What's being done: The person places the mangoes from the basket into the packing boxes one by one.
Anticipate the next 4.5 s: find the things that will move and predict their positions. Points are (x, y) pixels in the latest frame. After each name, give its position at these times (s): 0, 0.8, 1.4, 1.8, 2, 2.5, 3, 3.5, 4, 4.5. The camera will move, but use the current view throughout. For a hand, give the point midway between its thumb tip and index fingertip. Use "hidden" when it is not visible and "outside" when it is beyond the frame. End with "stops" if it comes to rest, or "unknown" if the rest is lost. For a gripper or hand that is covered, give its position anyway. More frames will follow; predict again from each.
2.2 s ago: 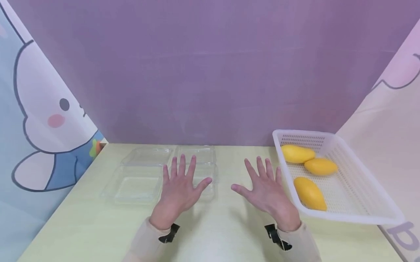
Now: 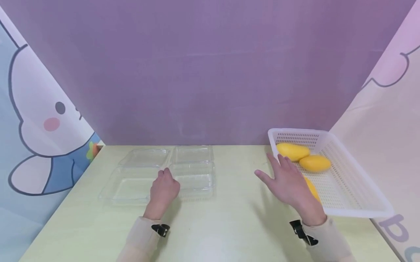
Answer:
yellow mango: (310, 188) (310, 188) (310, 188) (310, 188) (310, 188) (303, 191) (303, 186) (304, 184) (306, 176) (305, 171)
right hand: (261, 162) (280, 160) (289, 164) (292, 169) (293, 171) (293, 177) (296, 182) (298, 181) (298, 174) (298, 166)

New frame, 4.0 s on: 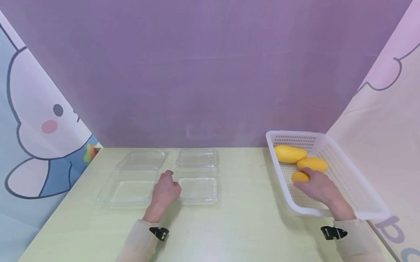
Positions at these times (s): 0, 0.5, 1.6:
yellow mango: (304, 178) (303, 173) (287, 162)
right hand: (296, 176) (296, 168) (284, 158)

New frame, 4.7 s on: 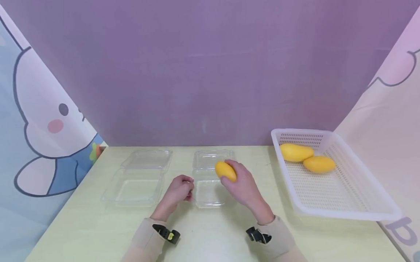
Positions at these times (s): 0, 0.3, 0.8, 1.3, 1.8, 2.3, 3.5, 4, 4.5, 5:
yellow mango: (227, 172) (224, 176) (218, 183) (216, 189) (215, 190) (210, 188) stops
right hand: (222, 169) (219, 174) (213, 181) (211, 187) (211, 189) (206, 187) (205, 186) (215, 187) (233, 173) (255, 159)

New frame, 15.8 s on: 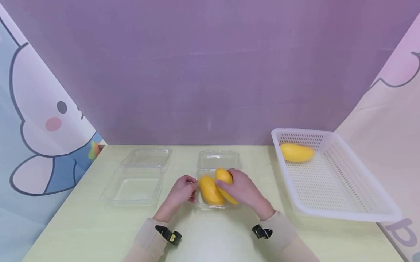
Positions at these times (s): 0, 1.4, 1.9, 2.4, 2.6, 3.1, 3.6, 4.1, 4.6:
right hand: (219, 178) (222, 181) (223, 180) (229, 166) (232, 162) (237, 163) (237, 165) (238, 162) (239, 156)

